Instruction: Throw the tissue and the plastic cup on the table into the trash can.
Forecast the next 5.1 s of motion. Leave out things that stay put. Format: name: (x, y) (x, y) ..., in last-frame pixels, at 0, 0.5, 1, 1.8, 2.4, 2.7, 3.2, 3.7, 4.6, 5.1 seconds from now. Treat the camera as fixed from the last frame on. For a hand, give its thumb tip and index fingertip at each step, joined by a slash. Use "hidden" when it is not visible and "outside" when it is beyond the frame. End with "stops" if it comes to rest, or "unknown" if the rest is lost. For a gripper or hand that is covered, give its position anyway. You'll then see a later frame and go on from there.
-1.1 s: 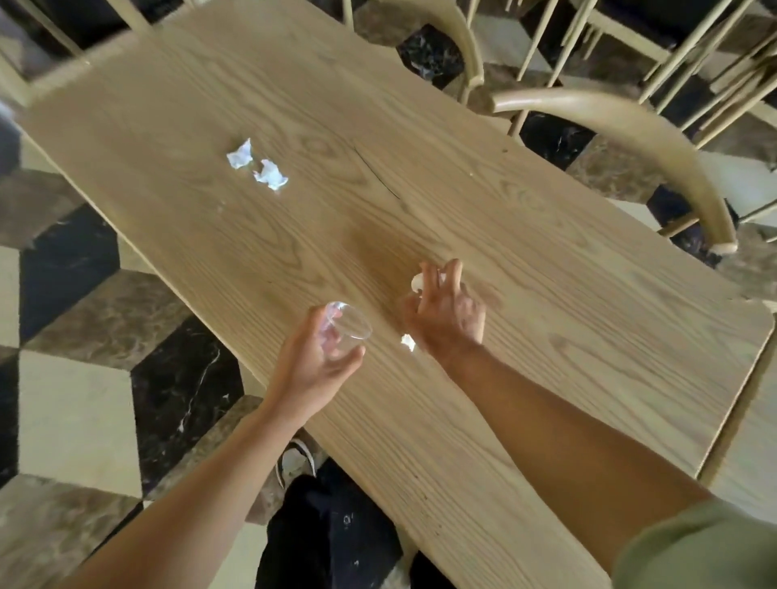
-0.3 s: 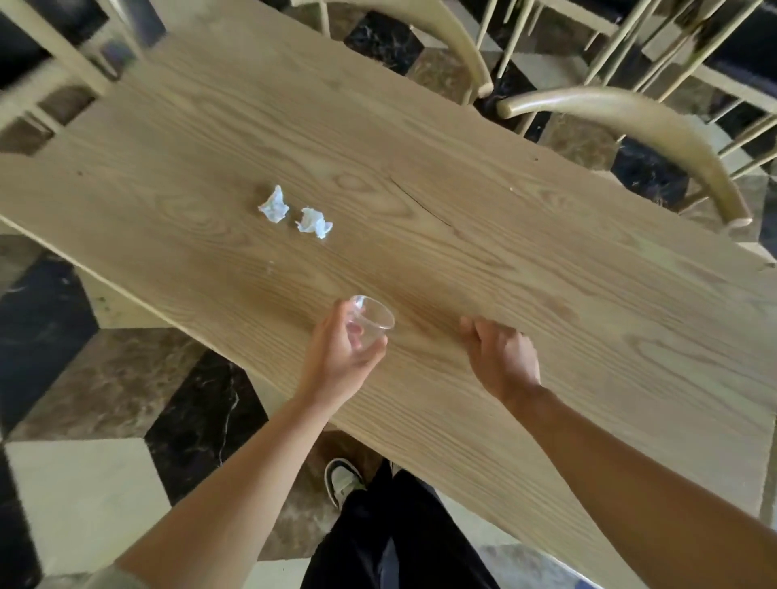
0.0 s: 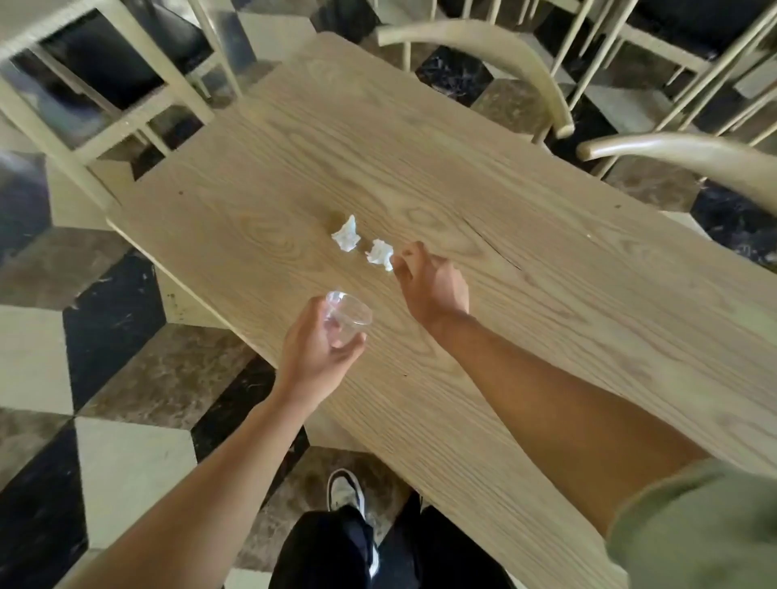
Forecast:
clear plastic cup: (345, 317) (263, 248) (125, 221) (114, 87) outside outside outside outside outside outside
crumpled white tissue: (346, 234) (340, 222) (102, 197) hidden hidden hidden hidden hidden hidden hidden
left hand: (366, 334)/(343, 304) (273, 262)/(264, 241) (137, 236)/(123, 210) (131, 94)/(120, 62) outside outside outside outside outside outside
right hand: (400, 258)/(410, 262) (335, 219)/(353, 224) (80, 198)/(98, 203) (100, 56)/(95, 53) outside outside outside outside outside outside

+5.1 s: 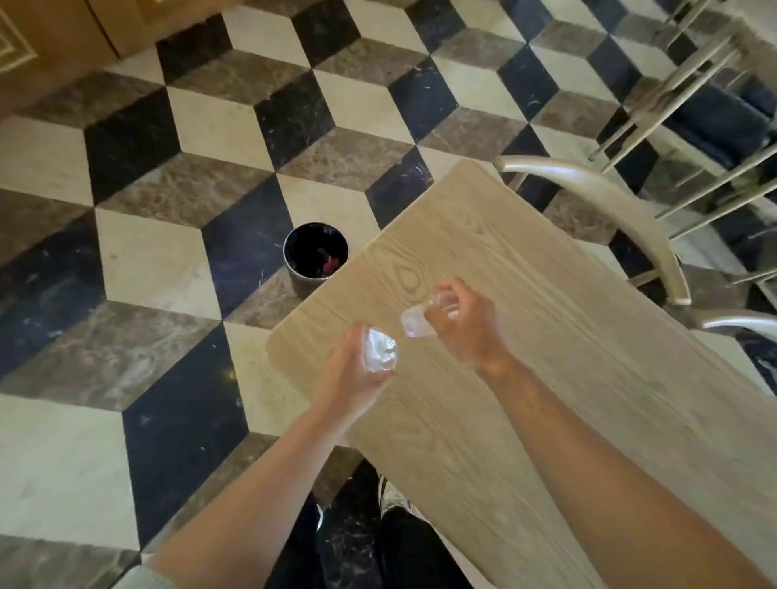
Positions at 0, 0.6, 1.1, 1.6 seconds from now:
clear plastic cup: (379, 351) (267, 271) (200, 224) hidden
clear plastic cup: (426, 317) (204, 288) (299, 249) hidden
left hand: (392, 356)/(378, 339) (218, 325)/(208, 273) (209, 226)/(208, 219) (225, 128)/(228, 133)
right hand: (427, 310)/(431, 295) (164, 278)/(178, 269) (294, 223)/(316, 234) (302, 194)/(323, 215)

